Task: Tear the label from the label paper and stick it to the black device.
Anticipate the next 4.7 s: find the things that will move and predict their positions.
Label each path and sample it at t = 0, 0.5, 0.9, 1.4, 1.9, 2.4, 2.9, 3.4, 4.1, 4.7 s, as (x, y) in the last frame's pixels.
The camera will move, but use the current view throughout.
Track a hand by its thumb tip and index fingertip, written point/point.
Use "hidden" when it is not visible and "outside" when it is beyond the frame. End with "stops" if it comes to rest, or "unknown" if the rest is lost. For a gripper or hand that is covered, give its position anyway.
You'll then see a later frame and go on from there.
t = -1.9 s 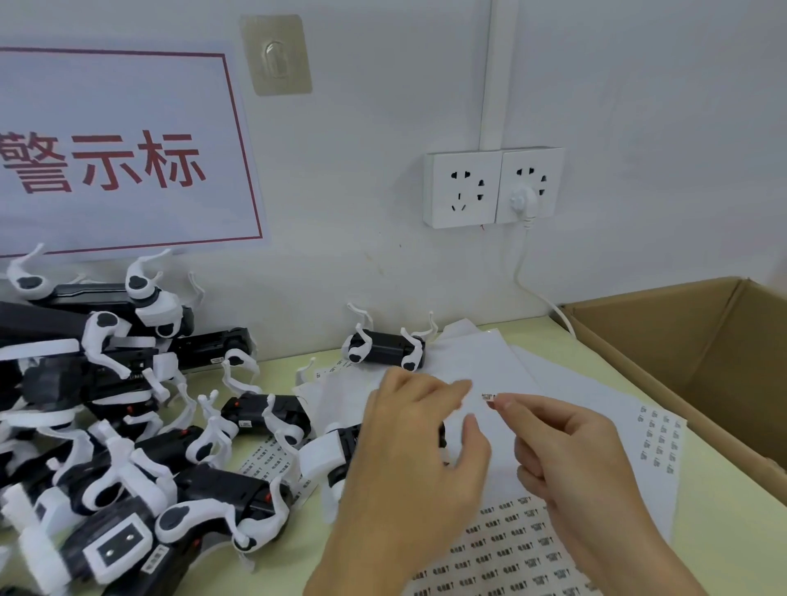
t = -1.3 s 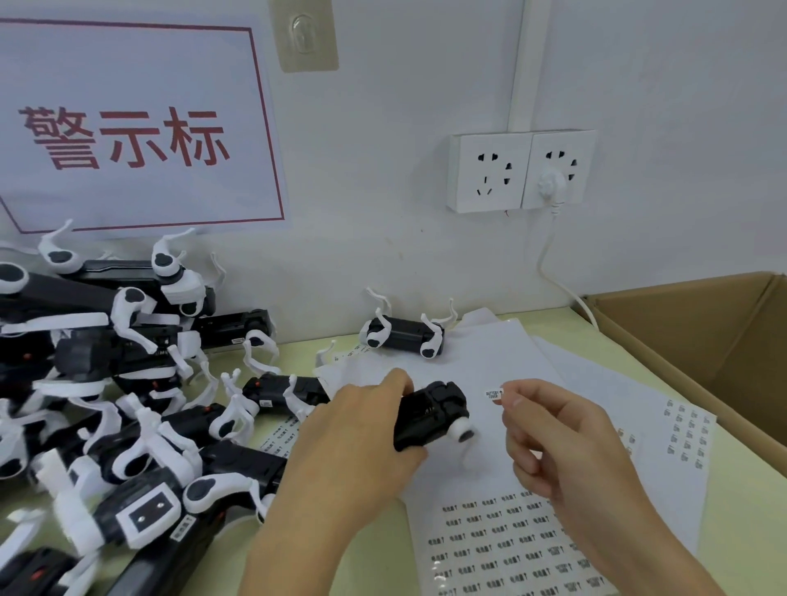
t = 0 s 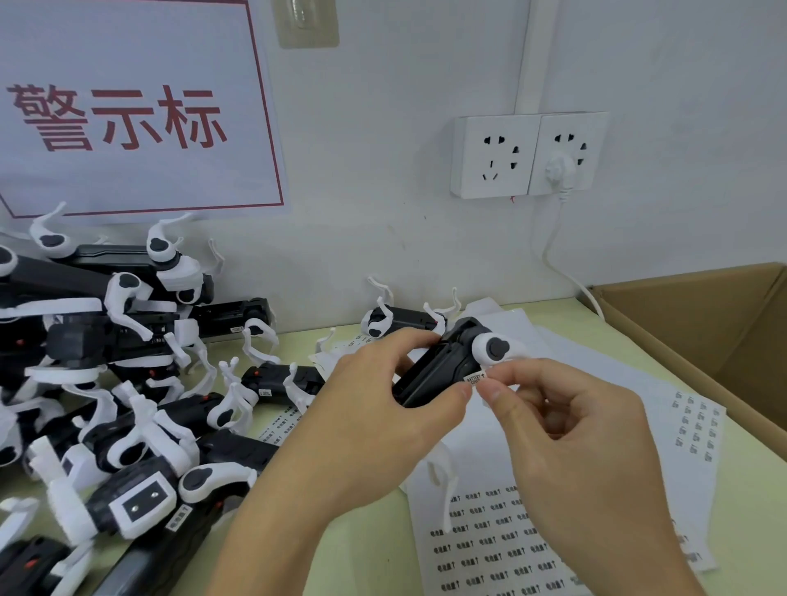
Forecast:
small white printed label: (475, 377) (471, 375) (470, 375) (473, 375) (474, 377) (475, 380) (473, 369) (471, 359) (463, 368) (452, 383)
left hand: (471, 388)/(467, 345) (470, 385)/(466, 347) (467, 383)/(467, 357) (468, 383)/(472, 360) (470, 385)/(474, 362) (473, 389)/(474, 367) (471, 389)/(476, 367) (455, 376)/(469, 374) (444, 374)/(466, 388) (446, 395)/(479, 373)
right hand: (474, 386)/(473, 389) (469, 387)/(471, 384) (467, 387)/(469, 385) (466, 384)/(471, 380) (466, 382)/(472, 372) (465, 375)/(477, 390) (467, 376)/(467, 428) (483, 366)/(447, 404) (420, 405)/(441, 414) (433, 434)/(423, 404)

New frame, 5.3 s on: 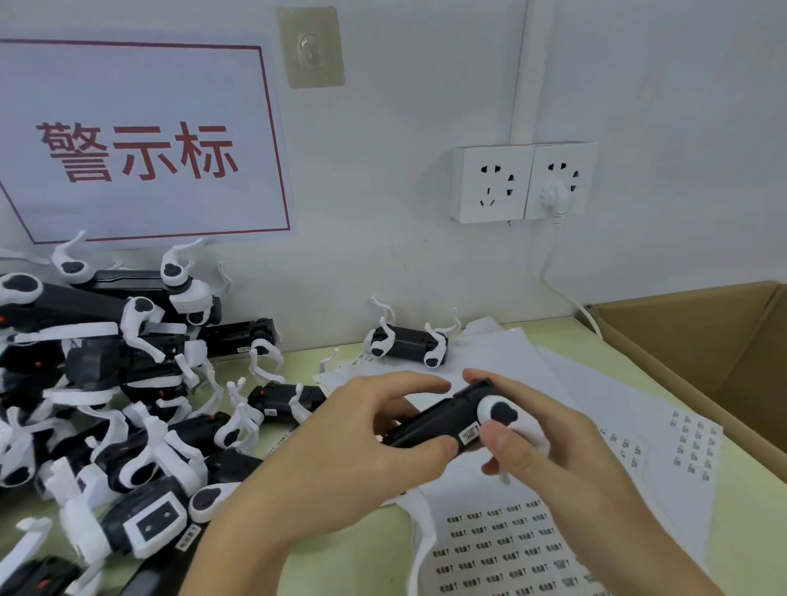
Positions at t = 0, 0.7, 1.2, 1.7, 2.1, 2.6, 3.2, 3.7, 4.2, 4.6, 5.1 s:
black robot dog toy with white legs: (437, 424) (439, 378) (464, 394) (470, 431) outside hidden hidden hidden hidden hidden hidden
black robot dog toy with white legs: (231, 471) (231, 471) (231, 471) (231, 471) (231, 471) (231, 471) (211, 488) (358, 374) (325, 354) (300, 361) (344, 380)
small white printed label: (470, 433) (494, 407) (508, 392) hidden hidden hidden hidden hidden hidden hidden hidden
left hand: (455, 449)/(466, 382) (413, 401)/(396, 333) (409, 357)/(427, 328) (388, 359)/(409, 346) (346, 353)/(375, 337) (188, 337)/(227, 313) (197, 336)/(221, 314) (341, 301)/(347, 297) (339, 361)/(318, 319) (286, 298)/(291, 319) (414, 408)/(395, 375)
right hand: (482, 439)/(459, 372) (462, 447)/(500, 385) (514, 395)/(483, 417) (516, 452)/(481, 459) (763, 493)/(711, 452) (597, 396)/(574, 377) (261, 537)/(269, 490) (434, 331)/(397, 371) (447, 312)/(406, 378) (380, 353)/(354, 346) (407, 382)/(385, 334)

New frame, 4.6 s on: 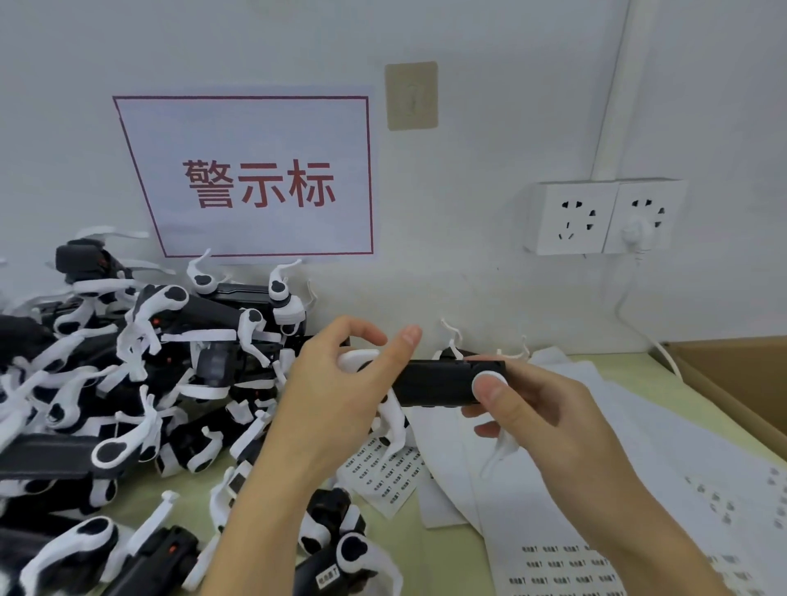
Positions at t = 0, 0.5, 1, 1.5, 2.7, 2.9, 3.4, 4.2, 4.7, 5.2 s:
black robot dog toy with white legs: (428, 382) (454, 401) (471, 454) (473, 455) (447, 457) stops
large white label sheet: (572, 510) (572, 510) (572, 510) (592, 527) (583, 507) (583, 507) (581, 507) (574, 515) stops
left hand: (412, 325)/(394, 340) (516, 434)/(488, 401) (513, 480)/(472, 445) (538, 460)/(499, 389) (628, 494)/(629, 509) (625, 488)/(618, 511) (628, 483)/(617, 495) (578, 520)/(588, 501) (660, 543)/(648, 516) (474, 470)/(459, 385)
right hand: (491, 381)/(454, 370) (511, 409)/(480, 361) (716, 484)/(694, 471) (672, 510)/(706, 514) (639, 543)/(631, 488) (638, 537)/(638, 483) (641, 537)/(633, 485) (611, 469)/(587, 472) (627, 455)/(622, 463) (554, 390)/(549, 405)

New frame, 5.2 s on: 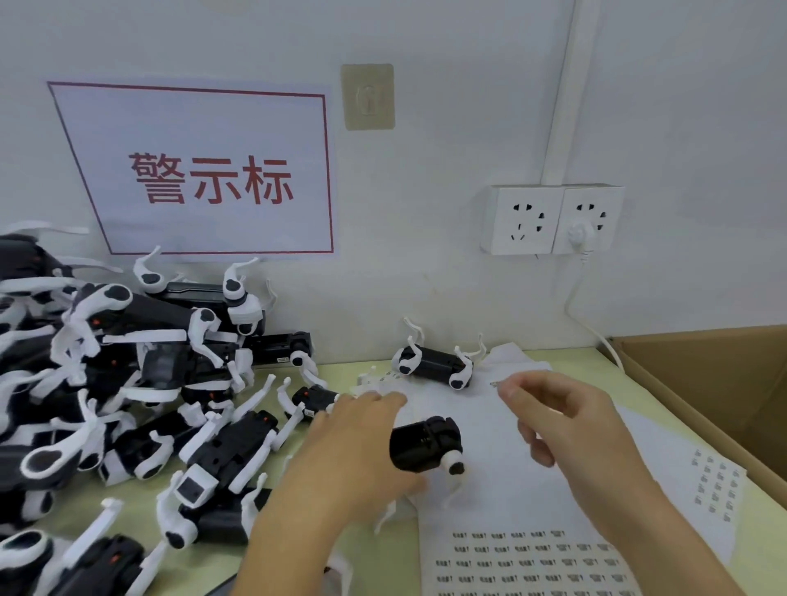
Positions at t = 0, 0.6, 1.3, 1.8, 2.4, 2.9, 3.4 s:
black robot dog toy with white legs: (400, 447) (411, 376) (414, 362) (411, 360) (409, 357) stops
small white printed label: (498, 383) (456, 383) (449, 366) (446, 361) (442, 358) (438, 355) (436, 359)
left hand: (426, 462)/(414, 381) (431, 396)/(421, 391) (450, 372)/(436, 363) (450, 363)/(433, 361) (445, 358)/(434, 359) (439, 358)/(430, 357) (434, 363)/(426, 364)
right hand: (498, 383)/(494, 398) (459, 383)/(465, 392) (454, 369)/(454, 380) (449, 365)/(448, 374) (445, 360)/(443, 365) (443, 355)/(437, 360) (437, 350)/(450, 368)

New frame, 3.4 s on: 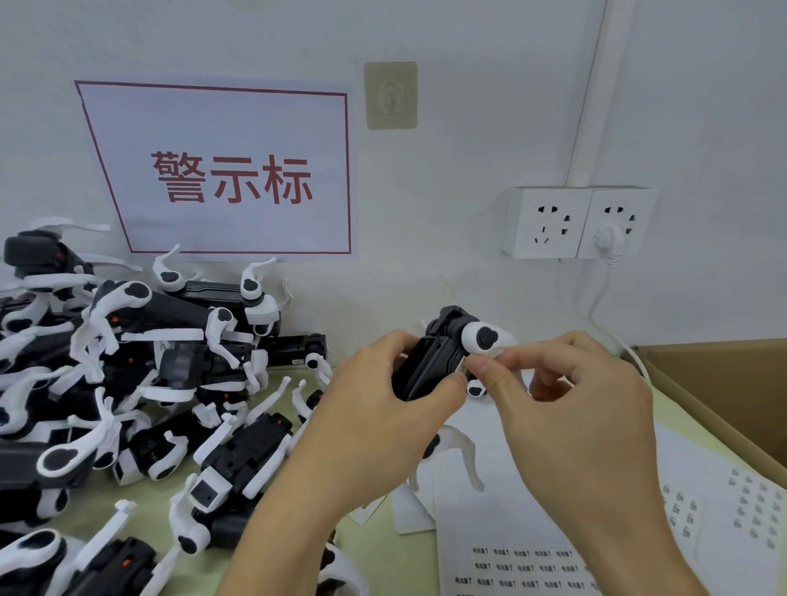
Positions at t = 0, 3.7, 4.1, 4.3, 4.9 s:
black robot dog toy with white legs: (428, 362) (458, 352) (482, 335) (479, 320) (491, 301)
left hand: (461, 369)/(451, 370) (468, 401)/(462, 321) (464, 371)/(457, 253) (473, 355)/(451, 220) (517, 342)/(465, 265)
right hand: (465, 356)/(479, 375) (568, 328)/(499, 285) (608, 376)/(517, 304) unknown

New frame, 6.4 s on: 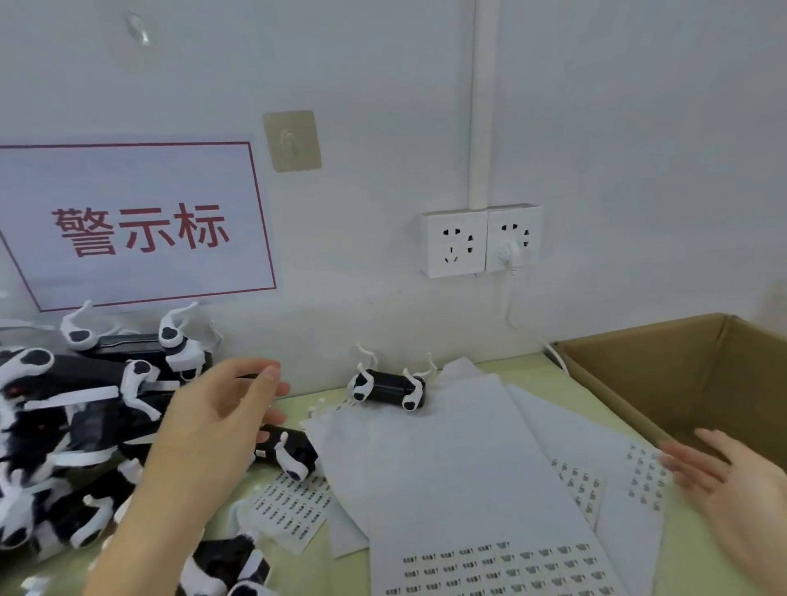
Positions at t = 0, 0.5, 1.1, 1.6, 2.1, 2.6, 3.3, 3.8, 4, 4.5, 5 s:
black robot dog toy with white legs: (389, 388) (382, 390) (425, 372) (342, 389) (415, 448) (416, 463) (414, 481) stops
large white label sheet: (473, 510) (473, 510) (473, 510) (473, 510) (473, 510) (490, 543) (485, 544) (477, 534) stops
left hand: (268, 369)/(284, 364) (277, 365)/(292, 360) (358, 411)/(330, 322) (322, 355)/(329, 367) (408, 443)/(391, 428) (416, 463)/(397, 426) (557, 507)/(553, 486) (551, 491)/(563, 503) (565, 492)/(566, 512) (564, 508)/(575, 528) (559, 501)/(561, 524)
right hand: (711, 432)/(692, 434) (404, 397)/(410, 386) (474, 372)/(455, 391) (408, 388)/(410, 446) (551, 482)/(561, 484) (566, 527)/(562, 522) (601, 545)/(575, 548) (569, 520)/(546, 534) (569, 518)/(559, 548) (572, 545)/(576, 572) (567, 549)/(582, 574)

